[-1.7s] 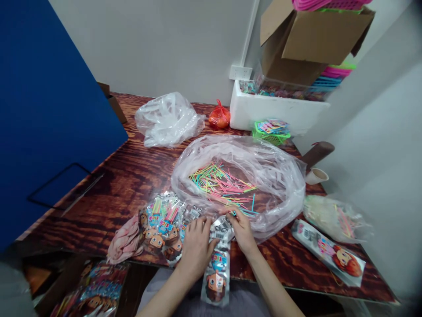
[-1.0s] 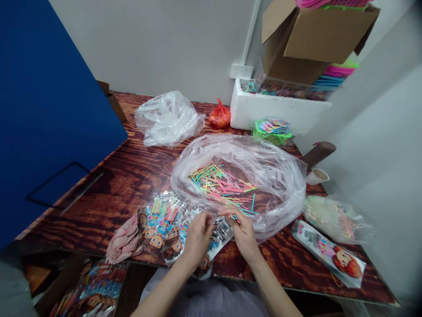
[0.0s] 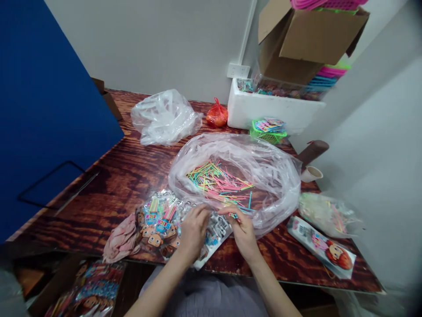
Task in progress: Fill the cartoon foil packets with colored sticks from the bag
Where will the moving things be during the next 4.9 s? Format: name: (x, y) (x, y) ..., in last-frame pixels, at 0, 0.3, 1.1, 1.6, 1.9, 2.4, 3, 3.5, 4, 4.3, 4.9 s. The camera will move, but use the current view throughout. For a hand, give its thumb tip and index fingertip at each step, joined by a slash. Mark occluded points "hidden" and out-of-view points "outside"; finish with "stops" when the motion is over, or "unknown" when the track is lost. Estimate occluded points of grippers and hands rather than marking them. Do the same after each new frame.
cartoon foil packet: hidden hidden (193, 225) (196, 235) (201, 237) (206, 237) (205, 235) (205, 236) (203, 238) (203, 241) (167, 228)
small bunch of colored sticks: (233, 216) (233, 215) (233, 214) (234, 213) (233, 195) (216, 211) hidden hidden hidden (203, 233) (167, 216)
single blue stick: (250, 200) (250, 200) (250, 200) (250, 200) (250, 200) (250, 200) (238, 195) (225, 190) hidden hidden hidden
left hand: (207, 215)/(210, 215) (201, 210)/(204, 210) (187, 199)/(191, 205) (201, 215)/(201, 221) (214, 221)/(214, 232) (210, 217)/(215, 218) (208, 215)/(212, 211) (210, 214)/(215, 211) (206, 215)/(210, 216) (201, 213)/(203, 218) (164, 200)/(165, 203)
right hand: (227, 214)/(220, 213) (227, 213)/(220, 213) (227, 213)/(220, 213) (228, 210)/(223, 212) (235, 189)/(233, 190) (221, 207)/(215, 198) (252, 200)/(249, 192) (229, 191)/(230, 175) (210, 208)/(205, 206) (216, 208)/(213, 210) (236, 197)/(234, 199)

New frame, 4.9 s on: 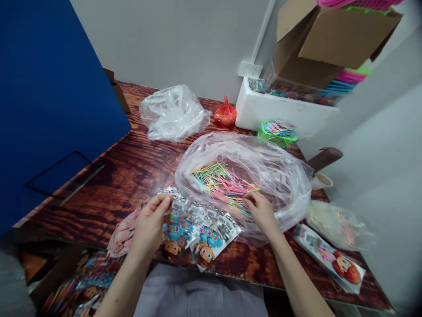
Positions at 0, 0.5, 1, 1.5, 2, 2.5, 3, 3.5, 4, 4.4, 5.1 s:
large clear plastic bag of colored sticks: (243, 183) (243, 183) (243, 183) (246, 175) (248, 170) (242, 177) (243, 177) (245, 186) stops
stack of empty cartoon foil packets: (217, 239) (217, 239) (217, 239) (217, 239) (217, 239) (217, 239) (226, 236) (226, 243) (211, 237) (214, 236) (237, 218)
cartoon foil packet: (173, 226) (166, 212) (163, 214) (163, 214) (163, 214) (163, 214) (163, 214) (163, 214) (163, 214) (165, 206) (157, 208)
small bunch of colored sticks: (174, 215) (169, 209) (164, 205) (164, 205) (164, 205) (164, 205) (164, 205) (164, 205) (164, 205) hidden hidden
left hand: (173, 199)/(173, 201) (188, 205)/(190, 193) (221, 249)/(220, 221) (211, 242)/(218, 224) (211, 241)/(217, 224) (210, 239)/(216, 215) (216, 239)/(223, 218) (216, 240)/(224, 241) (200, 232)/(203, 218) (168, 215)/(169, 201) (191, 216)/(190, 215)
right hand: (244, 200)/(242, 201) (231, 202)/(230, 205) (246, 232)/(238, 219) (250, 196)/(252, 199) (261, 181)/(258, 181) (244, 203)/(236, 200) (243, 200)/(238, 197) (238, 218)/(229, 202) (218, 225)/(220, 221) (221, 223)/(223, 218) (247, 208)/(247, 203)

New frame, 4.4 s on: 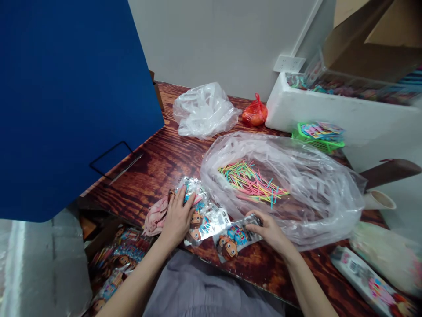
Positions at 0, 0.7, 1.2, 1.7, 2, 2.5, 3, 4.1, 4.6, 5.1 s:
stack of empty cartoon foil packets: (238, 237) (262, 223) (260, 224) (254, 227) (259, 233) (258, 237) (250, 238) stops
cartoon foil packet: hidden hidden hidden hidden hidden hidden (248, 228) (240, 231) (242, 229) (265, 194)
loose cartoon foil packets: (210, 225) (216, 220) (213, 226) (225, 263) (252, 239) (258, 237) hidden hidden hidden hidden
bunch of mostly pink sticks: hidden hidden hidden hidden hidden hidden hidden hidden (274, 181) (284, 188)
left hand: (193, 207)/(195, 194) (215, 212)/(213, 211) (216, 221)/(222, 218) (240, 250)/(242, 254) (258, 225)/(260, 225) (260, 219)/(268, 215) (248, 224)/(246, 222) (242, 223)/(241, 233) (248, 214)/(245, 223) (269, 179)/(269, 187)
right hand: (246, 225)/(247, 220) (276, 214)/(275, 210) (276, 216)/(275, 205) (269, 222)/(268, 215) (272, 228)/(267, 217) (268, 220)/(265, 213) (260, 218)/(261, 226) (264, 191)/(260, 192) (271, 185)/(273, 190) (280, 190)/(276, 194)

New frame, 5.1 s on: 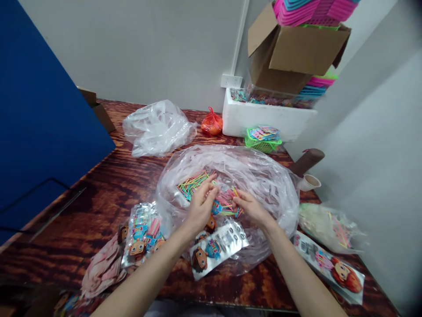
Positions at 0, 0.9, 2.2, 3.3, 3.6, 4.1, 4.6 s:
cartoon foil packet: (216, 206) (203, 236) (200, 253) (198, 257) (198, 249) (140, 241) (138, 228)
bunch of mostly pink sticks: (235, 194) (251, 213) (236, 189) (217, 212) (198, 236) (143, 228) hidden
left hand: (217, 191)/(219, 198) (209, 214)/(208, 219) (204, 231)/(204, 235) (199, 235)/(204, 237) (194, 234)/(199, 230) (140, 223)/(143, 218) (138, 220)/(135, 208)
right hand: (231, 198)/(232, 201) (246, 219)/(242, 222) (238, 191)/(235, 190) (210, 208)/(208, 212) (201, 223)/(199, 214) (212, 194)/(209, 197) (208, 180)/(212, 177)

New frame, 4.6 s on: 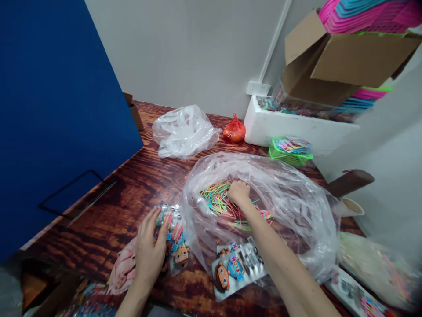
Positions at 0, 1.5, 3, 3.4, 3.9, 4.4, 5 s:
cartoon foil packet: hidden hidden hidden (226, 260) (226, 262) (221, 266) (218, 264)
bunch of green, yellow and blue sticks: hidden (241, 226) (284, 254) (280, 254) (277, 255) (260, 219) (257, 222)
left hand: (166, 223)/(163, 209) (240, 207)/(238, 204) (236, 251)/(238, 252) (230, 236)/(229, 240) (230, 245)/(230, 243) (225, 247)/(223, 252) (219, 250)/(225, 250)
right hand: (230, 189)/(234, 186) (241, 230)/(239, 232) (275, 248)/(265, 246) (270, 250)/(261, 249) (267, 252)/(259, 252) (254, 223)/(258, 228) (253, 213)/(252, 213)

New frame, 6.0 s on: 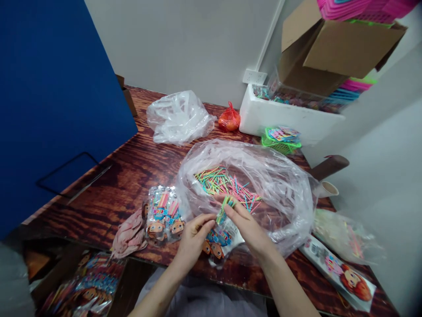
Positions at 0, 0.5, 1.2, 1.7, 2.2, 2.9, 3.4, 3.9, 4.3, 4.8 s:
cartoon foil packet: (214, 236) (209, 245) (170, 213) (167, 208) (168, 213) stops
bunch of green, yellow and blue sticks: (225, 210) (211, 229) (172, 201) (170, 201) stops
bunch of pink and blue sticks: hidden hidden hidden (253, 185) (242, 185) (258, 191) (238, 192) (235, 186) (235, 194) (257, 204)
left hand: (214, 222)/(218, 219) (209, 218)/(210, 216) (170, 193)/(171, 195) (167, 195)/(163, 184) unknown
right hand: (226, 204)/(220, 198) (214, 214)/(208, 208) (231, 187)/(233, 184) (247, 183)/(249, 185) (244, 189)/(244, 190) (254, 185)/(258, 186) (238, 195)/(241, 198) (229, 194)/(225, 196) (239, 203)/(236, 203) (252, 205)/(250, 208)

